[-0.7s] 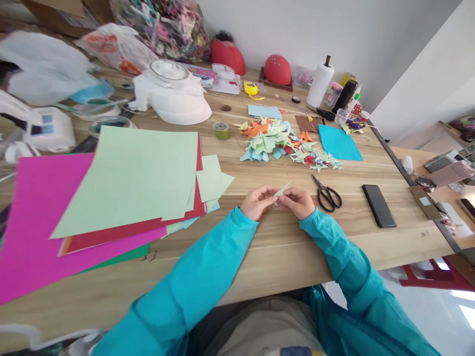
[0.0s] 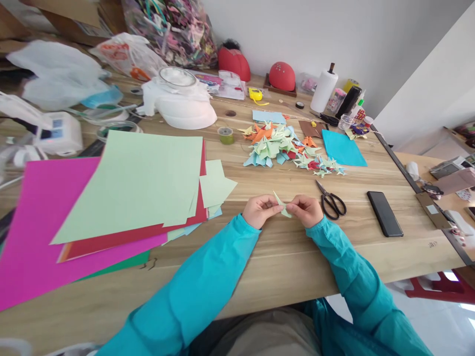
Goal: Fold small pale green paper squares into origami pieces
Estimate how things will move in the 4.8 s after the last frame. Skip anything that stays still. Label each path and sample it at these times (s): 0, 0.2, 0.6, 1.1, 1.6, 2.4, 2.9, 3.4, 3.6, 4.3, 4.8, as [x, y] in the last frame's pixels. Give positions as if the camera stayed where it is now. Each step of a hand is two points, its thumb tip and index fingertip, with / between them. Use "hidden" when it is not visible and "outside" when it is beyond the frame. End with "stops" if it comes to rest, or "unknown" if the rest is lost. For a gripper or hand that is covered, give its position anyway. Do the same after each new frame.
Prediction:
left hand: [286, 209]/[281, 208] [286, 208]/[284, 211] [276, 194]/[283, 211] [286, 209]/[280, 204] [286, 207]/[278, 202] [283, 204]/[278, 204] [282, 203]/[277, 204] [283, 205]/[281, 206] [283, 205]/[282, 207] [285, 207]/[282, 209] [285, 209]/[281, 208]
right hand: [286, 207]/[290, 211] [287, 211]/[291, 215] [288, 212]/[293, 216] [291, 204]/[290, 202] [287, 207]/[287, 198] [290, 204]/[290, 194] [290, 204]/[287, 199] [289, 203]/[290, 205] [289, 201]/[291, 204] [288, 210]/[286, 205] [287, 212]/[287, 209]

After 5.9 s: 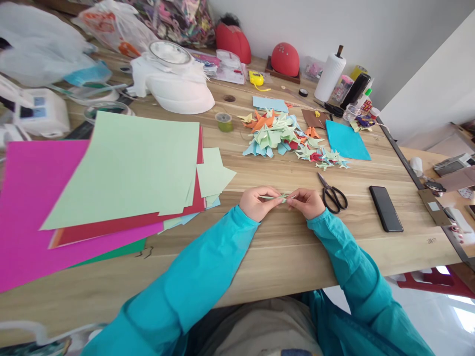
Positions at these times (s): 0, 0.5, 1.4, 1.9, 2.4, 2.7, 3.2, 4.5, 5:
right hand: [285, 202]/[288, 201] [292, 194]/[291, 197] [287, 197]/[286, 193] [285, 198]/[282, 194] [286, 197]/[284, 193] [285, 198]/[284, 194] [286, 197]/[284, 195] [286, 197]/[286, 198] [293, 191]/[289, 188]

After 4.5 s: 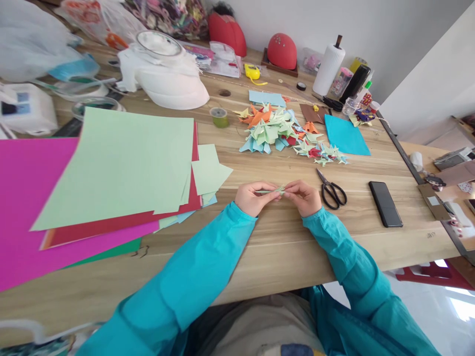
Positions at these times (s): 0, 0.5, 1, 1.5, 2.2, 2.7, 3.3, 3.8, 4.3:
right hand: [284, 194]/[285, 195] [291, 187]/[288, 184] [295, 184]/[295, 180] [296, 182]/[296, 182] [281, 200]/[284, 186] [285, 195]/[283, 199] stops

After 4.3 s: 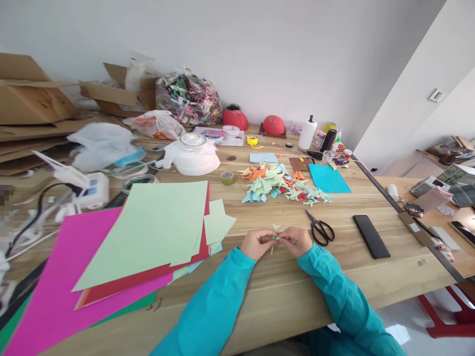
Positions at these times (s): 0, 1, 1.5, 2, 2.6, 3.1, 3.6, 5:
small pale green origami piece: [275, 238] [266, 219] [269, 221] [274, 225] stops
black scissors: [318, 227] [308, 222] [292, 251] [291, 258] stops
left hand: [278, 242]/[278, 237] [267, 226]/[270, 224] [268, 227]/[273, 225] [270, 231]/[278, 228] stops
right hand: [278, 239]/[275, 240] [310, 226]/[312, 214] [292, 246]/[285, 246] [286, 252]/[281, 252] [286, 254]/[281, 253] [286, 254]/[281, 255] [284, 254]/[281, 258] [284, 256]/[282, 263]

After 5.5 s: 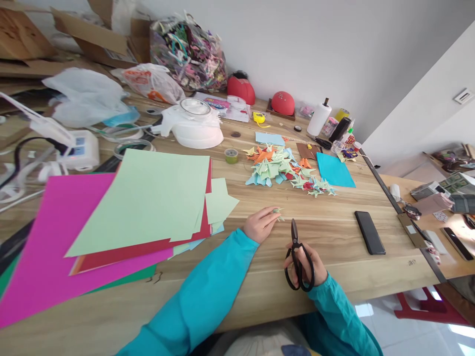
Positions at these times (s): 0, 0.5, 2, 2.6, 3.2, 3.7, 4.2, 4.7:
left hand: [275, 219]/[282, 215] [282, 222]/[285, 217] [279, 222]/[282, 219] [283, 225]/[283, 222] [282, 225]/[284, 223] [280, 223]/[286, 221] stops
right hand: [298, 247]/[288, 247] [292, 244]/[277, 242] [294, 244]/[281, 244] [295, 244]/[282, 246] [294, 243]/[281, 246] [294, 245]/[281, 249] stops

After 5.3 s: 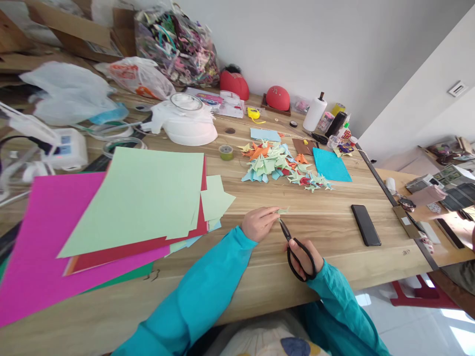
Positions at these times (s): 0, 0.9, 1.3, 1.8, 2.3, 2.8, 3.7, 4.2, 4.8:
small pale green origami piece: [282, 212] [272, 207] [273, 209] [276, 213] [273, 215] stops
black scissors: [295, 248] [322, 214] [321, 213] [324, 218] stops
left hand: [276, 218]/[282, 217] [276, 211]/[270, 207] [279, 213]/[271, 210] [279, 216]/[275, 215] [280, 216]/[279, 214] [279, 214]/[277, 217] [278, 214]/[276, 219] stops
right hand: [291, 239]/[281, 249] [324, 220]/[326, 212] [322, 218]/[323, 211] [279, 211]/[278, 210] [280, 212]/[278, 213] [279, 213]/[277, 213] [277, 217]/[275, 215] [279, 217]/[276, 217] [280, 219]/[277, 219]

